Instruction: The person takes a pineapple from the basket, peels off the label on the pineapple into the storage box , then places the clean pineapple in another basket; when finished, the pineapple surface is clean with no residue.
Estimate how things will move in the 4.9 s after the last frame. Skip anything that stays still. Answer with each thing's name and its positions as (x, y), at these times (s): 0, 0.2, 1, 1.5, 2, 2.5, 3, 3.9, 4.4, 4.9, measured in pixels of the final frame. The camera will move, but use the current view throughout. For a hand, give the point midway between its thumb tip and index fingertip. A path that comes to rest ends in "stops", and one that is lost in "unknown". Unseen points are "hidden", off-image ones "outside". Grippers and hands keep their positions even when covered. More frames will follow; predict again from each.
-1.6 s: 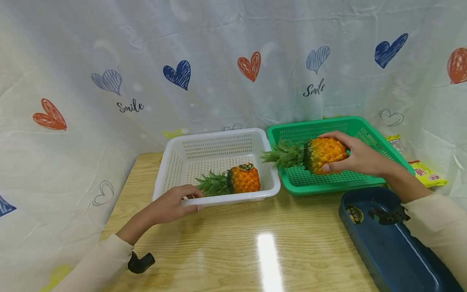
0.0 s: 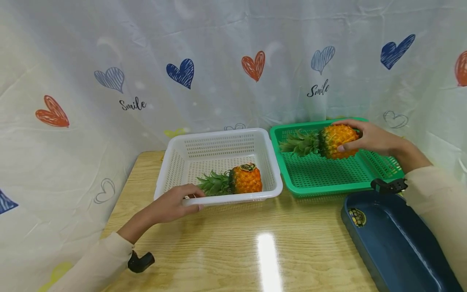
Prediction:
yellow-orange pineapple: (331, 142) (329, 142) (326, 143) (325, 145) (324, 145) (326, 146) (322, 148) (323, 146) stops
right hand: (334, 136) (334, 136) (331, 136) (330, 137) (330, 138) (333, 141) (333, 142) (334, 137) (336, 134) (337, 126)

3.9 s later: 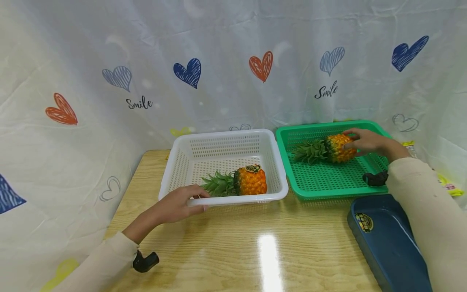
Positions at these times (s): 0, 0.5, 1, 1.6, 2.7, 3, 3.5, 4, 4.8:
left hand: (208, 206) (208, 205) (208, 206) (208, 206) (204, 204) (200, 202) (182, 186) (173, 180) (173, 182)
right hand: (342, 140) (343, 137) (345, 128) (338, 127) (293, 150) (284, 157) (273, 165) (262, 164) (247, 163)

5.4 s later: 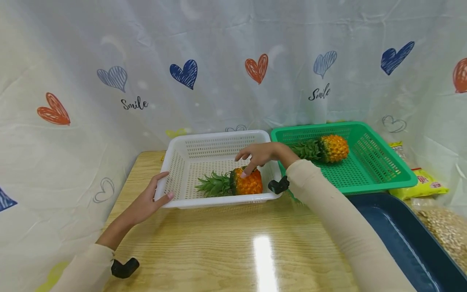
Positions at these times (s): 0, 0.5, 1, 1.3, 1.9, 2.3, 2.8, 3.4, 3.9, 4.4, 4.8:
deep orange pineapple: (239, 182) (238, 182) (238, 183) (239, 183) (239, 177) (243, 169) (246, 167) (254, 168) (261, 183) (262, 203) (265, 224)
round black and gold label: (246, 170) (245, 167) (244, 167) (244, 167) (245, 162) (250, 156) (256, 155) (267, 158) (278, 175) (282, 196) (286, 217)
right hand: (236, 169) (233, 178) (235, 179) (235, 179) (235, 173) (238, 167) (241, 164) (252, 165) (260, 179) (263, 201) (266, 221)

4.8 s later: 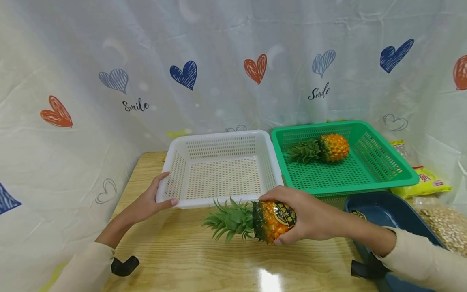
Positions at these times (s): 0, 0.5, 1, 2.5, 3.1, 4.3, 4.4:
deep orange pineapple: (263, 221) (265, 240) (265, 244) (266, 242) (266, 242) (269, 242) (270, 242)
round black and gold label: (285, 214) (283, 233) stops
left hand: (170, 186) (170, 185) (170, 185) (220, 215) (245, 232) (251, 244) (251, 245)
right hand: (266, 219) (266, 241) (266, 245) (268, 243) (268, 240) (275, 228) (278, 227)

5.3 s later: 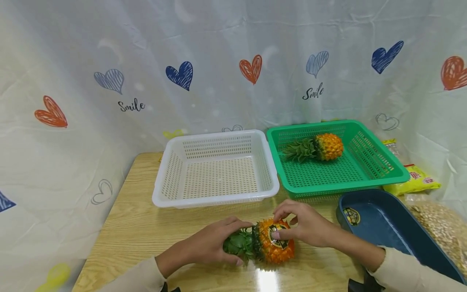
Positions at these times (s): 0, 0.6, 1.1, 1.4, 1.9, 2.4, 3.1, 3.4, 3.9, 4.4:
right hand: (271, 228) (270, 236) (270, 238) (270, 237) (266, 237) (270, 239) (273, 237) (273, 238) (273, 239) (280, 225)

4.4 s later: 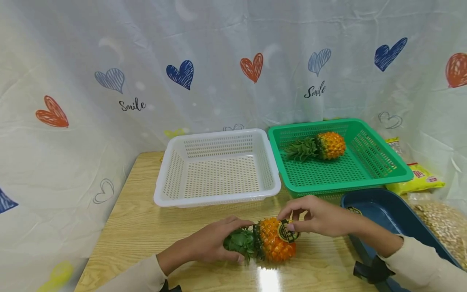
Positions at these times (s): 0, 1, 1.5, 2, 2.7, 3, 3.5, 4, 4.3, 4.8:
round black and gold label: (289, 231) (316, 224) (331, 226) (348, 225) (367, 226) (370, 233) (372, 239) stops
right hand: (282, 224) (310, 217) (327, 219) (344, 217) (363, 215) (366, 224) (368, 233) (366, 228) (366, 226) (366, 222)

